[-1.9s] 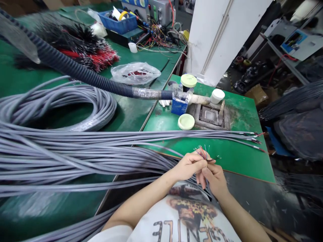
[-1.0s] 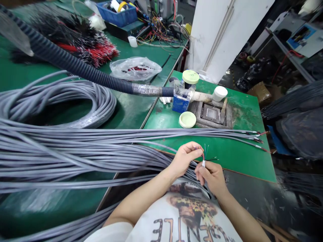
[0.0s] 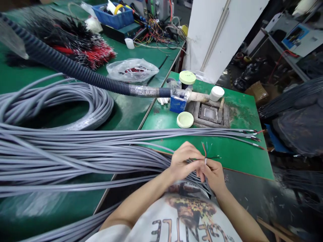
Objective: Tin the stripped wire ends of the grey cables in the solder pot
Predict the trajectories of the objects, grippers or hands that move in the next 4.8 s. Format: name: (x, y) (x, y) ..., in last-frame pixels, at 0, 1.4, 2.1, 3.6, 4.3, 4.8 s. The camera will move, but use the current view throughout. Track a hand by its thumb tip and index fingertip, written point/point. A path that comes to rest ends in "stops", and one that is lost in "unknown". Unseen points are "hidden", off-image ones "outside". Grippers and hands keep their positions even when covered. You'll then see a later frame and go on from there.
grey multi-core cable: (206, 171) (207, 136) (216, 152) (226, 145) (226, 150) (222, 147)
left hand: (203, 162)/(203, 160) (194, 142)/(192, 140) (197, 147)/(199, 147) stops
right hand: (200, 164)/(200, 178) (200, 140)/(202, 142) (190, 117)/(194, 119) (214, 113)/(218, 116) (215, 115)/(222, 120) (212, 114)/(217, 117)

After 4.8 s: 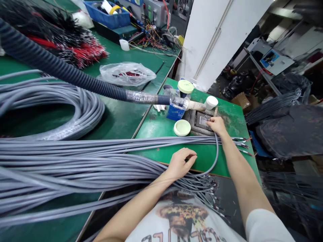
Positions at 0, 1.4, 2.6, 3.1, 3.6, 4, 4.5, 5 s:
grey multi-core cable: hidden (223, 152) (212, 166) (211, 165) (211, 165) (218, 178) (222, 181) (218, 164)
left hand: (195, 156)/(197, 156) (215, 157)/(215, 155) (208, 153)/(202, 150) (206, 149)/(204, 150) (207, 149)/(203, 152) (207, 153)/(203, 154) (201, 153)/(198, 155) (183, 148)/(183, 151)
right hand: (207, 122)/(212, 126) (240, 160)/(228, 150) (212, 165)/(206, 166) (213, 162)/(207, 167) (212, 163)/(206, 167) (210, 161)/(205, 155) (206, 153)/(202, 156) (196, 125)/(195, 129)

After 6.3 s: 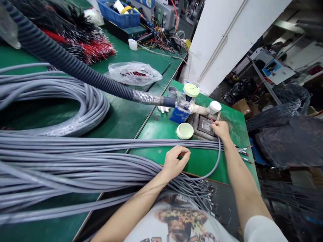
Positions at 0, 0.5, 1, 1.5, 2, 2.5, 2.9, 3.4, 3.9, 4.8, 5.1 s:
grey multi-core cable: (219, 158) (220, 157) (214, 163) (217, 161) (219, 156) (222, 156) (222, 175) (218, 156) (218, 179) (207, 178) (206, 178)
left hand: (188, 153)/(189, 155) (188, 153)/(190, 155) (188, 153)/(189, 155) (188, 152)/(189, 155) (188, 153)/(189, 155) (188, 153)/(190, 155) (203, 152)/(201, 142) (207, 153)/(206, 151) (209, 157)/(211, 152) (202, 162)/(203, 161) (201, 162)/(203, 161)
right hand: (213, 125)/(212, 127) (213, 124)/(212, 127) (192, 126)/(191, 129) (199, 125)/(199, 128) (212, 125)/(211, 127) (214, 124)/(214, 128) (210, 144)/(209, 149) (216, 157)/(210, 146) (211, 161)/(207, 149) (207, 156)/(204, 152) (201, 152)/(200, 153)

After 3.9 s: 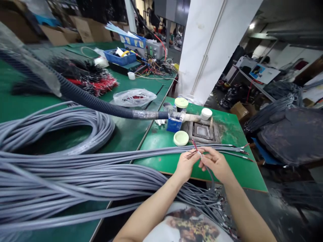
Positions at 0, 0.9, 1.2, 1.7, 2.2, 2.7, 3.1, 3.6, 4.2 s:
grey multi-core cable: (210, 173) (201, 174) (200, 174) (200, 172) (219, 148) (213, 147) (214, 146) (219, 148) (213, 146)
left hand: (200, 154)/(203, 151) (195, 161)/(197, 161) (195, 161)/(197, 161) (178, 148)/(181, 147) (200, 171)/(203, 163) (199, 170)/(201, 164) (199, 170)/(201, 164) (196, 167)/(197, 160) (195, 165)/(197, 156)
right hand: (202, 157)/(198, 149) (197, 153)/(196, 151) (191, 151)/(192, 153) (190, 161)/(183, 156) (197, 126)/(193, 127) (190, 124)/(188, 126) (192, 123)/(189, 125) (213, 120)/(211, 122) (211, 121)/(209, 122)

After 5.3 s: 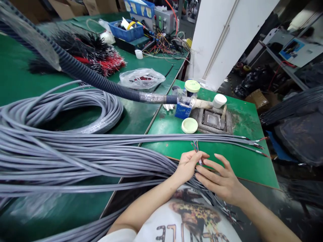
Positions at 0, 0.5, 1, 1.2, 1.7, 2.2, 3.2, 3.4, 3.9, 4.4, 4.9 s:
grey multi-core cable: (201, 165) (201, 167) (245, 190) (232, 203) hidden hidden hidden hidden hidden hidden hidden
grey multi-core cable: hidden hidden hidden hidden (215, 138) (242, 159) (215, 163) (213, 161) (213, 160) (214, 153) (220, 156)
left hand: (202, 152)/(208, 157) (203, 154)/(208, 160) (220, 162)/(222, 161) (218, 150)/(219, 145) (223, 140)/(221, 138) (223, 174)/(221, 169) (213, 154)/(208, 151) (210, 151)/(206, 150) (207, 149)/(204, 151) (205, 150)/(203, 153) (201, 154)/(203, 154)
right hand: (208, 180)/(197, 180) (207, 181)/(197, 180) (247, 200)/(234, 191) (240, 212)/(233, 203) (217, 173)/(209, 168) (236, 161)/(229, 157) (214, 162)/(209, 162) (213, 161)/(208, 162) (213, 160)/(207, 159) (208, 151)/(205, 153) (197, 123)/(199, 128)

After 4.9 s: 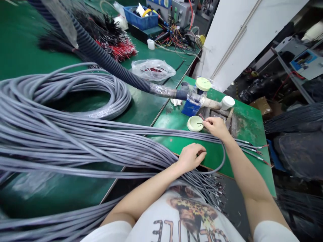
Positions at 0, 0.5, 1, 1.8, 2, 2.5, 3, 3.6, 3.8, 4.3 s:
grey multi-core cable: (224, 158) (223, 156) (229, 154) (227, 154) (223, 154) (231, 151) (229, 150) (232, 155) (223, 163) (218, 173)
left hand: (205, 153)/(207, 154) (205, 154)/(206, 154) (205, 154)/(206, 154) (206, 154)/(206, 154) (205, 154)/(206, 154) (206, 154)/(206, 154) (205, 154)/(206, 155) (207, 150)/(209, 150) (209, 146)/(209, 137) (212, 155)/(213, 150)
right hand: (204, 122)/(206, 128) (203, 121)/(203, 124) (225, 121)/(225, 123) (207, 120)/(209, 125) (201, 121)/(201, 124) (216, 117)/(217, 122) (224, 120)/(224, 124) (222, 125)/(220, 130) (213, 139)/(215, 146) (214, 151)/(214, 135)

